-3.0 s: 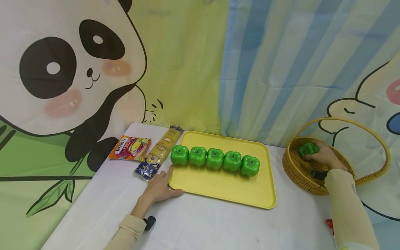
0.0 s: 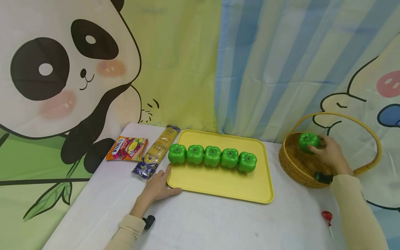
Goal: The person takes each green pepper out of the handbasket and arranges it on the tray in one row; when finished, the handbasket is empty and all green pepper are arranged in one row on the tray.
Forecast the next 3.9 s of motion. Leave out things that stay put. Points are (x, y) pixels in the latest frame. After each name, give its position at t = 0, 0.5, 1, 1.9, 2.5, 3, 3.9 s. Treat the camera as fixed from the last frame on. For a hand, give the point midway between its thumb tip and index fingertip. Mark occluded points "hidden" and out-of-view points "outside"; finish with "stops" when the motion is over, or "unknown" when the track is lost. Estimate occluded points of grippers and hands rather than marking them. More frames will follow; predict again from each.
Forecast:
green bell pepper: (309, 142) (303, 142) (289, 154) (269, 166) (266, 168) (266, 168) hidden
right hand: (313, 141) (309, 143) (295, 156) (275, 168) (271, 170) (271, 170) unknown

